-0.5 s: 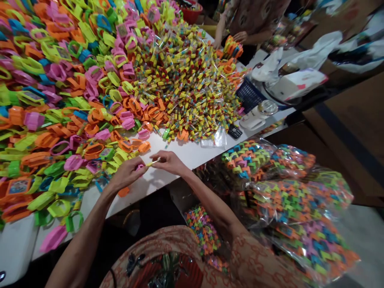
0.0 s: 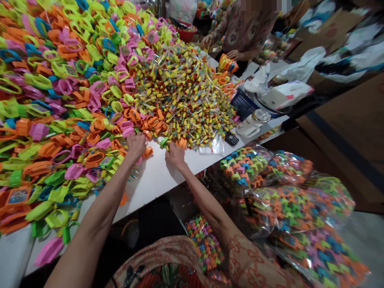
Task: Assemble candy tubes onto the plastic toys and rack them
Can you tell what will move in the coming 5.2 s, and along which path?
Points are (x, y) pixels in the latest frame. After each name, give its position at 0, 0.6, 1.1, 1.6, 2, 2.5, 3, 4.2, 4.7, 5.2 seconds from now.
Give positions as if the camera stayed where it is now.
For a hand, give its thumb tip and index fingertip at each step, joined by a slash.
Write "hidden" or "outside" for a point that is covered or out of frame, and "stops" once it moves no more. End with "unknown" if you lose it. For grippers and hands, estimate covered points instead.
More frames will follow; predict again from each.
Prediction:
pink toy watch: (146, 147) (149, 152) (151, 160) hidden hidden hidden hidden (144, 162) stops
orange toy watch: (148, 152) (148, 152) (148, 152) (148, 152) (148, 150) (157, 151) (168, 153) (152, 174) (146, 179) (141, 175)
yellow candy tube: hidden (159, 147) (156, 156) (158, 166) hidden hidden hidden hidden hidden hidden
yellow candy tube: hidden hidden hidden hidden hidden hidden hidden (157, 170) (152, 177) (151, 177)
left hand: (145, 143)/(145, 142) (152, 149)/(146, 154) (155, 160)/(149, 164) (156, 168)/(154, 171) (148, 153)/(146, 150) unknown
right hand: (169, 152)/(167, 147) (160, 149)/(159, 148) (156, 156)/(152, 158) (160, 166)/(160, 171) (163, 147)/(164, 149) unknown

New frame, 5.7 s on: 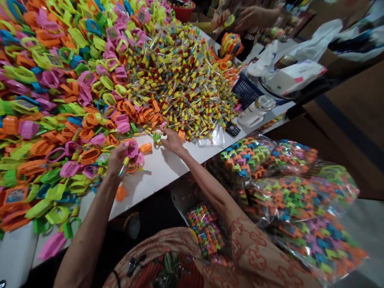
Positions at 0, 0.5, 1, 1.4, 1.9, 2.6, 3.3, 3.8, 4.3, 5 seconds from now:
pink toy watch: (132, 149) (117, 154) (128, 157) (128, 157) (128, 157) (128, 157) (128, 157) (128, 157) (128, 157) hidden
pink toy watch: (123, 126) (123, 126) (123, 126) (123, 126) (123, 126) (123, 126) (123, 126) (123, 126) (123, 126) (132, 152)
green toy watch: (157, 138) (157, 138) (163, 149) (155, 152) (147, 162) (148, 164) (149, 170) (151, 174) hidden hidden
yellow candy tube: hidden hidden (169, 150) (171, 147) (157, 158) (155, 161) (155, 163) (155, 171) hidden hidden
left hand: (129, 146)/(131, 147) (128, 155)/(122, 154) (160, 153)/(165, 148) (157, 157)/(158, 147) (149, 162)/(147, 158) (150, 165)/(150, 159) (156, 169)/(155, 164) (157, 175)/(152, 178) (122, 130)/(123, 129) (142, 152)/(134, 152)
right hand: (163, 140)/(158, 131) (163, 153)/(162, 153) (166, 154)/(165, 152) (172, 148)/(171, 148) (157, 162)/(158, 158) (154, 163)/(153, 162) (154, 163)/(151, 168) (156, 171)/(156, 176) (157, 132)/(154, 132) (141, 149)/(141, 151)

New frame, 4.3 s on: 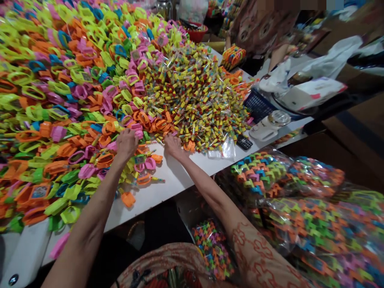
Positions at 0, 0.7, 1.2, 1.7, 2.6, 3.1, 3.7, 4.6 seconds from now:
pink toy watch: (137, 134) (145, 159) (147, 165) (152, 173) hidden hidden hidden hidden
pink toy watch: hidden hidden hidden hidden (115, 222) (101, 201) (109, 189) (103, 225)
yellow candy tube: hidden (154, 154) (156, 161) (159, 169) hidden hidden hidden hidden
left hand: (137, 137)/(137, 136) (154, 159)/(147, 158) (153, 166)/(148, 164) (158, 173)/(158, 168) (110, 232)/(98, 217) (103, 206)/(76, 197) (111, 190)/(89, 179) outside
right hand: (168, 141)/(165, 141) (154, 156)/(154, 158) (154, 164)/(154, 164) (157, 173)/(158, 172) (135, 216)/(137, 215) (118, 203)/(117, 195) (119, 192)/(126, 189) (115, 229)/(119, 224)

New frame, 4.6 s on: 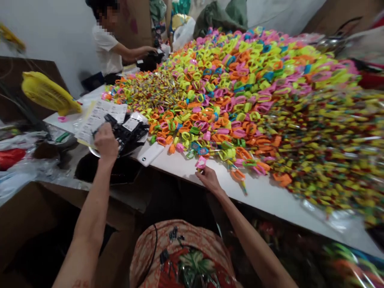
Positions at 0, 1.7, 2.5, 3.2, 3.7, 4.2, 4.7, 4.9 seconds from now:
black plastic grid rack: (114, 133) (182, 169) (182, 174) (183, 172) (185, 170) (185, 166) (189, 167) (189, 167)
pink toy watch: (201, 163) (175, 146) (165, 152) (164, 156) (162, 154) (170, 146) (175, 148) (171, 149)
pink toy watch: hidden (180, 144) (180, 144) (178, 143) (167, 152) (173, 145) (176, 146) (174, 148)
blue toy watch: hidden (204, 150) (204, 150) (204, 150) (204, 150) (204, 150) (205, 147) (195, 141)
left hand: (109, 133)/(107, 124) (170, 163)/(166, 156) (169, 163)/(164, 159) (167, 160)/(166, 161) (167, 161)/(165, 160) (177, 147)/(174, 142) (175, 144)/(175, 142) (178, 149)/(175, 142)
right hand: (197, 173)/(197, 173) (170, 154)/(173, 155) (173, 155)/(171, 153) (174, 151)/(174, 149) (167, 156)/(168, 156) (216, 149)/(211, 148) (210, 148)/(207, 144) (196, 150)/(196, 148)

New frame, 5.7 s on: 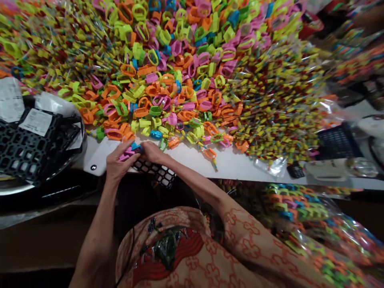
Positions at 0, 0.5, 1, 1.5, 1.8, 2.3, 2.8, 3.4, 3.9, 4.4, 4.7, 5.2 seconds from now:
black plastic grid rack: (155, 168) (157, 168) (158, 168) (153, 167) (153, 167) (153, 167) (153, 167) (155, 163) (157, 161) stops
green toy watch: (163, 145) (163, 145) (163, 145) (163, 145) (157, 136) (148, 137) (141, 140) (141, 134) (143, 135) hidden hidden hidden
blue toy watch: (136, 146) (136, 147) (137, 148) (129, 146) (129, 147) (131, 148) (134, 146) (133, 143) (136, 142) (134, 138) stops
blue toy watch: (156, 134) (156, 134) (147, 141) (134, 143) (133, 143) (135, 143) (137, 142) (138, 139) (139, 138) (138, 133) stops
orange toy watch: (173, 142) (173, 142) (173, 142) (173, 142) (173, 142) (173, 142) (173, 142) (167, 141) (141, 154) (134, 160) (135, 161) (138, 154)
yellow toy watch: hidden hidden hidden hidden hidden hidden hidden (165, 129) (165, 129) (165, 129) (166, 130) (153, 145)
left hand: (140, 154)/(133, 140) (143, 149)/(139, 140) (144, 151)/(139, 141) (137, 150)/(134, 135) (136, 149)/(133, 138) (137, 149)/(134, 139) (138, 149)/(136, 135) (129, 159)/(113, 143) (131, 161)/(129, 156) (130, 160)/(128, 156) (131, 162)/(130, 156) (140, 159)/(132, 146)
right hand: (140, 156)/(139, 155) (171, 134)/(166, 134) (145, 149)/(148, 147) (167, 138)/(159, 139) (168, 138)/(164, 138) (142, 146)/(147, 143) (147, 146)/(144, 145) (164, 150)/(160, 144) (137, 164)/(140, 164) (175, 132)/(171, 130) (174, 136)/(172, 134) (144, 155)/(144, 153)

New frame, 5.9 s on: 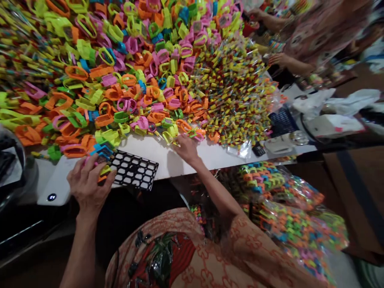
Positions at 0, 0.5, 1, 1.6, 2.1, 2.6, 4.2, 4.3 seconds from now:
black plastic grid rack: (132, 170) (135, 173) (136, 175) (138, 172) (136, 175) (139, 177) (141, 182) (140, 182)
blue toy watch: (98, 152) (107, 151) (106, 150) (109, 152) hidden hidden hidden hidden
blue toy watch: (105, 149) (112, 147) (112, 147) (114, 149) hidden hidden hidden hidden
yellow toy watch: (105, 170) (108, 170) (108, 168) (114, 167) hidden hidden hidden hidden
yellow toy watch: (169, 137) (139, 148) (115, 160) (120, 161) (119, 159) (119, 162) hidden hidden
orange toy watch: (187, 151) (187, 151) (187, 151) (176, 146) (124, 154) (123, 153) (119, 161) (121, 163)
left hand: (114, 170)/(108, 163) (116, 166)/(112, 163) (118, 165)/(111, 154) (121, 160)/(114, 152) (122, 162)/(116, 147) (123, 162)/(113, 145) (122, 165)/(114, 152) (122, 165)/(114, 152)
right hand: (171, 145)/(170, 142) (138, 163)/(140, 161) (120, 169)/(115, 167) (168, 157)/(170, 154) (125, 162)/(124, 162) (134, 160)/(132, 156) (170, 145)/(172, 147) (169, 147)/(173, 150)

